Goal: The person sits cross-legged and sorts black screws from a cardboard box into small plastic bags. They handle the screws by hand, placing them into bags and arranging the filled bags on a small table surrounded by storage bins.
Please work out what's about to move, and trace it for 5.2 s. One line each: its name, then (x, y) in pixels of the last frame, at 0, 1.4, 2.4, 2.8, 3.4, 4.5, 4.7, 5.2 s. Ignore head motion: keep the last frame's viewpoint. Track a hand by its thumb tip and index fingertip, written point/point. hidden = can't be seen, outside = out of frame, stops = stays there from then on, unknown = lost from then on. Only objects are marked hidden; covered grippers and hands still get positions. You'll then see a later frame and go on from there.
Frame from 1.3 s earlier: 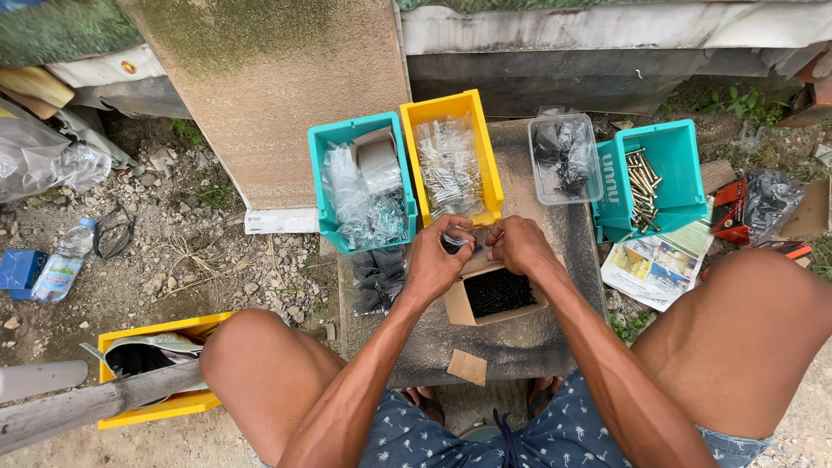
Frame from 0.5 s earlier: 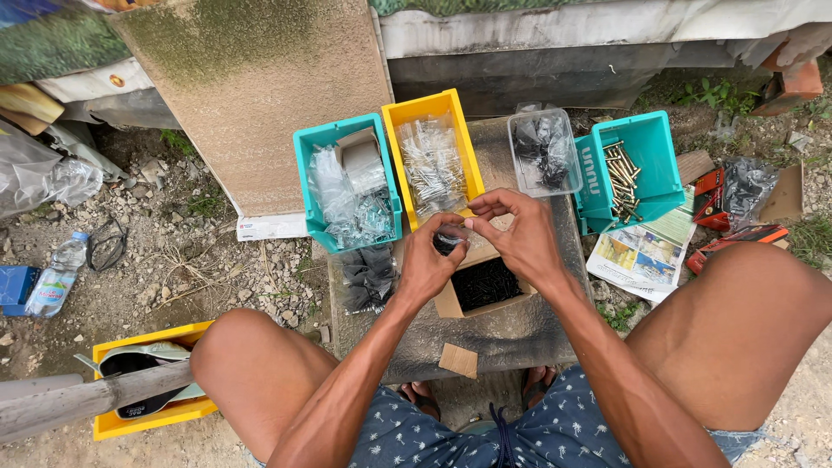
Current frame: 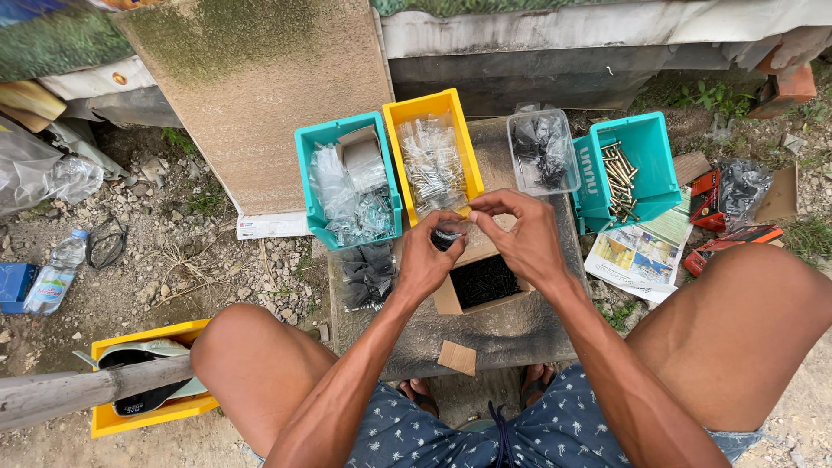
small clear plastic bag filled with black screws: (447, 235) (456, 253) stops
left hand: (464, 241)/(463, 219) (464, 252)/(446, 226) (462, 257)/(441, 224) (462, 257)/(442, 224) (463, 257)/(445, 225) (464, 255)/(453, 223) stops
right hand: (475, 217)/(471, 207) (489, 273)/(495, 281) (489, 285)/(487, 282) (493, 289)/(492, 290) (489, 254)/(485, 244) (496, 284)/(501, 288) (498, 275)/(498, 275) (482, 244)/(475, 237)

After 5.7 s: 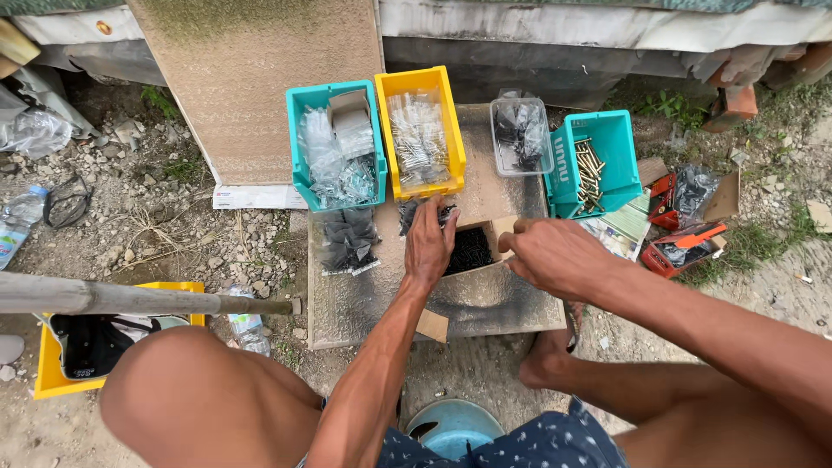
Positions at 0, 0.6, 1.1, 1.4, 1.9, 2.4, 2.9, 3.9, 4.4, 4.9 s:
small clear plastic bag filled with black screws: (445, 214) (435, 215) (409, 159) (387, 160) (416, 191) (435, 206) (446, 211) hidden hidden hidden
left hand: (457, 214)/(444, 203) (445, 210)/(440, 210) (419, 165)/(424, 142) (391, 132)/(406, 133) (437, 174)/(441, 165) (444, 195)/(447, 186) (446, 200)/(450, 195) (462, 234)/(466, 228) (428, 196)/(434, 196) (432, 206)/(432, 206)
right hand: (513, 264)/(513, 256) (479, 263)/(481, 248) (466, 267)/(465, 251) (467, 267)/(468, 252) (458, 271)/(459, 255) (466, 275)/(465, 255) (468, 276)/(466, 257) (468, 277)/(470, 258) (470, 279)/(468, 255) (469, 277)/(465, 253)

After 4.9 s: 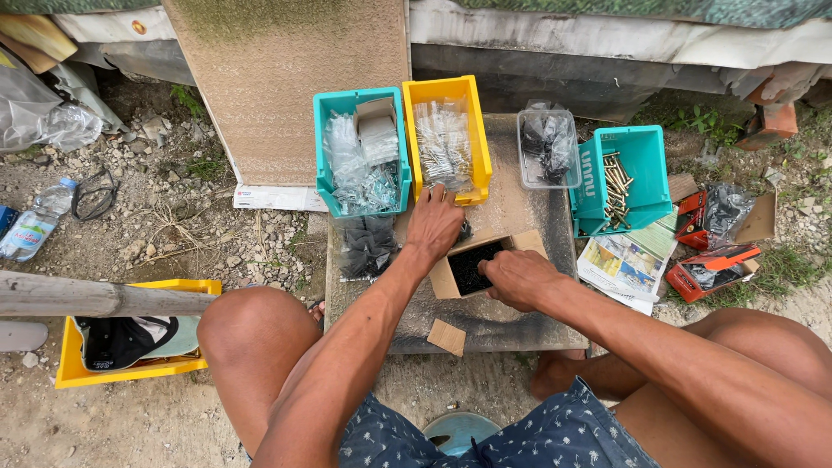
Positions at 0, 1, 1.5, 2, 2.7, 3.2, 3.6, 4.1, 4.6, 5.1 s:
small clear plastic zip bag: hidden hidden hidden hidden hidden hidden (447, 207) (471, 238) (462, 234) (457, 236)
left hand: (453, 218)/(453, 218) (348, 209)/(358, 204) (346, 179)/(350, 186) (351, 185)/(332, 141) (330, 160)/(337, 152) (357, 174)/(340, 151) (437, 189)/(431, 180) (469, 246)/(467, 234) (458, 234)/(459, 229) (460, 242)/(461, 233)

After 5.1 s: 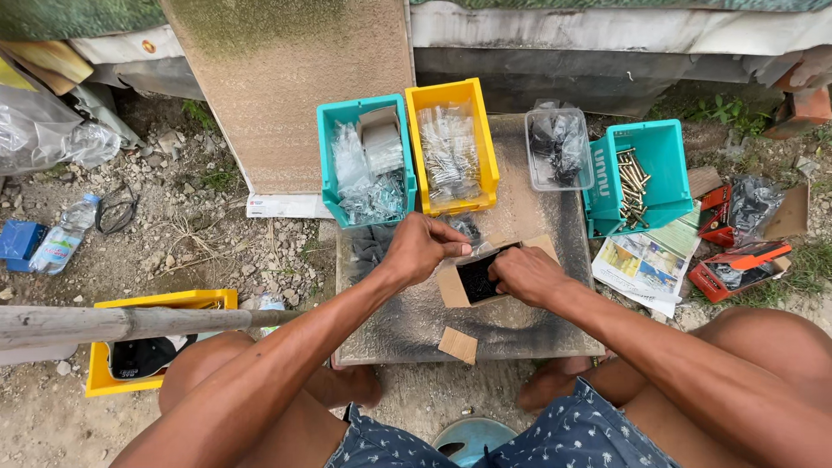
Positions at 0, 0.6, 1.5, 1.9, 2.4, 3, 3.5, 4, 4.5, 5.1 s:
small clear plastic zip bag: (465, 244) (463, 240) (477, 245) (475, 247) (470, 250) (465, 247) (468, 240) (453, 231) (469, 232) (470, 234)
left hand: (468, 251)/(469, 241) (467, 245)/(467, 236) (468, 249)/(468, 243) (468, 244)/(470, 239) (467, 242)/(470, 237) (461, 229)/(466, 223) (468, 227)/(470, 221) (451, 215)/(453, 212) (460, 227)/(462, 220) (460, 230)/(466, 225)
right hand: (499, 286)/(498, 282) (496, 280)/(499, 278) (492, 224)/(491, 219) (488, 225)/(486, 221) (492, 216)/(490, 211) (484, 290)/(487, 284) (480, 285)/(494, 285) (484, 281)/(488, 283) (501, 213)/(496, 210) (494, 217)/(493, 215)

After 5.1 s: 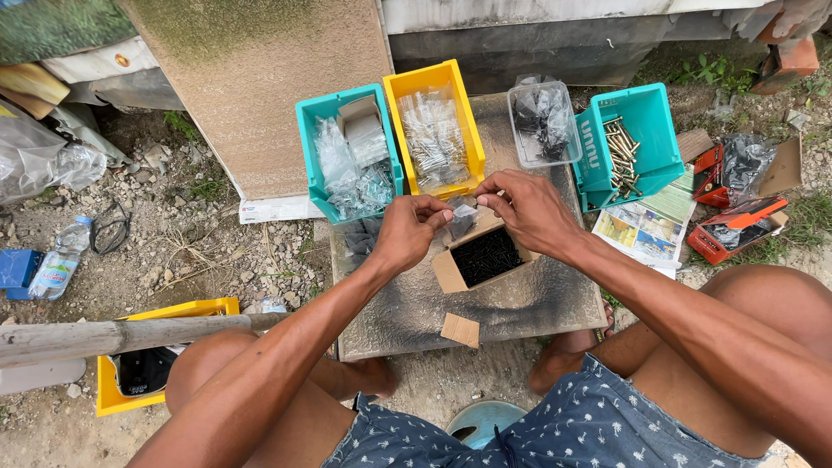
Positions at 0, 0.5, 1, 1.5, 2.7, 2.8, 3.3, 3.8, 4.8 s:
left hand: (449, 214)/(454, 209) (450, 215)/(455, 208) (450, 213)/(455, 208) (440, 202)/(442, 200) (446, 193)/(449, 196) (445, 190)/(446, 193) (446, 192)/(448, 195) (449, 199)/(449, 201) (459, 207)/(458, 205)
right hand: (481, 197)/(479, 196) (475, 194)/(474, 193) (474, 197)/(470, 199) (481, 236)/(473, 239) (479, 266)/(480, 268) (481, 265)/(482, 266) (489, 247)/(493, 248) (499, 213)/(494, 207) (484, 190)/(480, 192)

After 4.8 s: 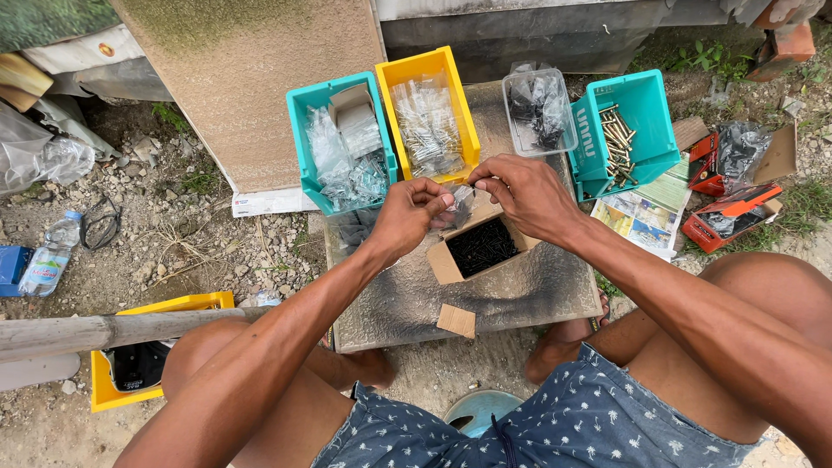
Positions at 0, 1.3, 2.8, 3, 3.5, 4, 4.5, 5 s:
small clear plastic zip bag: (454, 207) (434, 200) (445, 212) (449, 210) stops
left hand: (454, 197)/(453, 195) (432, 185)/(436, 184) (441, 207)/(442, 203) (445, 209)/(445, 204) stops
right hand: (479, 179)/(475, 182) (490, 240)/(498, 242) (483, 187)/(480, 187) (482, 190)/(479, 192) (478, 199)/(478, 195) (479, 186)/(478, 182) (478, 187)/(477, 181) (472, 195)/(472, 185)

